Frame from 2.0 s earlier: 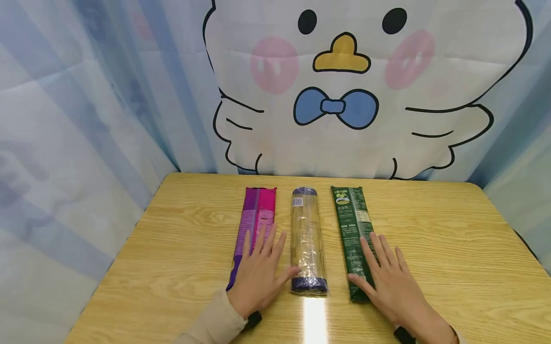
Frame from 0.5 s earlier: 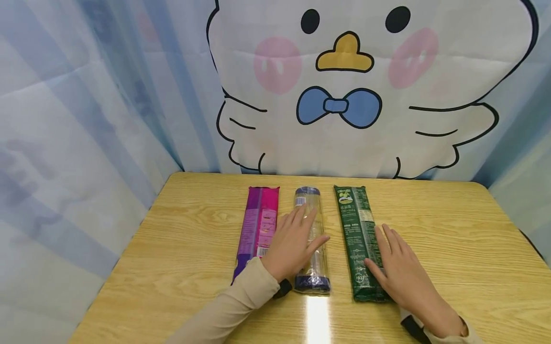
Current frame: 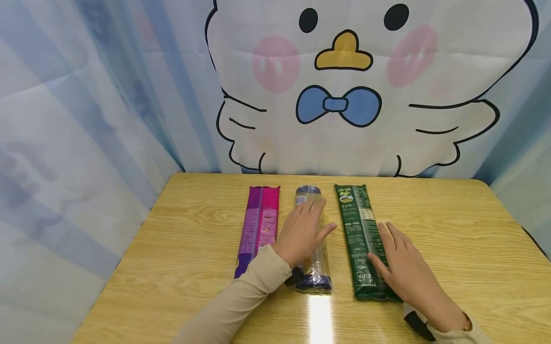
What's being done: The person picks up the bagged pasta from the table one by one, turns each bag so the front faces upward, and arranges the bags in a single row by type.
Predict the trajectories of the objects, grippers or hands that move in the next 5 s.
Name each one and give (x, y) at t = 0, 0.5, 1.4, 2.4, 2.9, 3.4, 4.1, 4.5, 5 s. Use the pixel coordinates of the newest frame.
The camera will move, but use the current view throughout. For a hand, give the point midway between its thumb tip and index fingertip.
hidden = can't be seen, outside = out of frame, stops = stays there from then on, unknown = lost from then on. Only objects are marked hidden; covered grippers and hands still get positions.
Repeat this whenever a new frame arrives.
left hand: (331, 210) (335, 204) (342, 202) (349, 203) (348, 207) (347, 209) (350, 207) (354, 206) (360, 206)

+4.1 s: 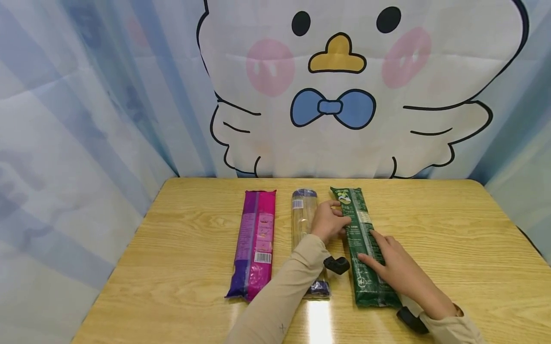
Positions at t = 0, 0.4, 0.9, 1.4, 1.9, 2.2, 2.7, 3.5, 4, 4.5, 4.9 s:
green Olivoila pasta bag: (362, 244) (363, 244) (366, 243) (364, 241) (364, 235) (364, 233) (361, 231) (359, 227) (364, 227) (366, 231) (368, 230)
right hand: (363, 240) (362, 240) (365, 242) (365, 239) (369, 230) (369, 228) (367, 228) (371, 224) (365, 231) (368, 231) (371, 228)

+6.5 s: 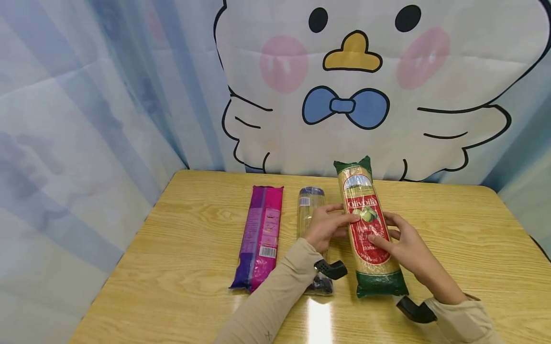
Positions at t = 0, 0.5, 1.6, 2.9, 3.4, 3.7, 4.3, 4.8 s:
green Olivoila pasta bag: (367, 226) (366, 226) (378, 228) (382, 236) stops
left hand: (354, 211) (355, 208) (362, 211) (368, 222) (369, 222) (366, 219) (353, 212) (336, 204)
right hand: (373, 222) (378, 219) (387, 220) (390, 227) (395, 229) (396, 225) (375, 221) (357, 216)

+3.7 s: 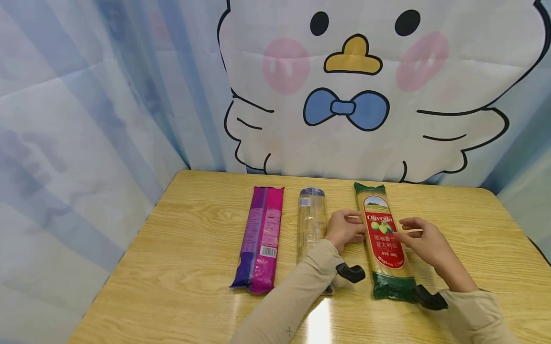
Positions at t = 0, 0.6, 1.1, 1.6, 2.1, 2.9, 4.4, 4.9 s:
left hand: (366, 219) (353, 212) (336, 204) (310, 200) (300, 205) (303, 211) (312, 208) (316, 205)
right hand: (396, 226) (375, 221) (356, 217) (343, 211) (332, 218) (323, 226) (317, 222) (319, 222)

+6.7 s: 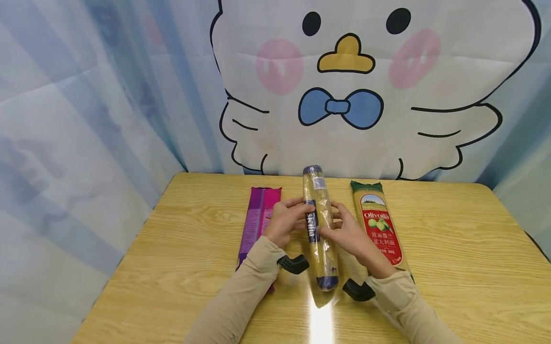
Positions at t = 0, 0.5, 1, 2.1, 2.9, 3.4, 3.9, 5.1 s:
left hand: (311, 201) (314, 198) (317, 198) (316, 208) (319, 207) (318, 209) (318, 213) (312, 212)
right hand: (324, 213) (326, 210) (326, 214) (330, 213) (333, 213) stops

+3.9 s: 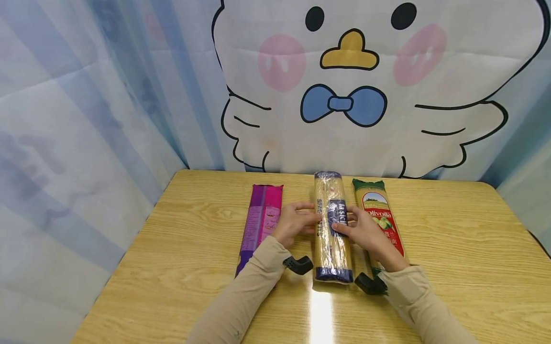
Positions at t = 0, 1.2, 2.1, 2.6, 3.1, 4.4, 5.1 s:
left hand: (320, 211) (313, 210) (282, 202) (259, 202) (251, 206) (255, 211) (254, 204)
right hand: (339, 215) (339, 213) (299, 216) (281, 220) (272, 225) (274, 226) (268, 216)

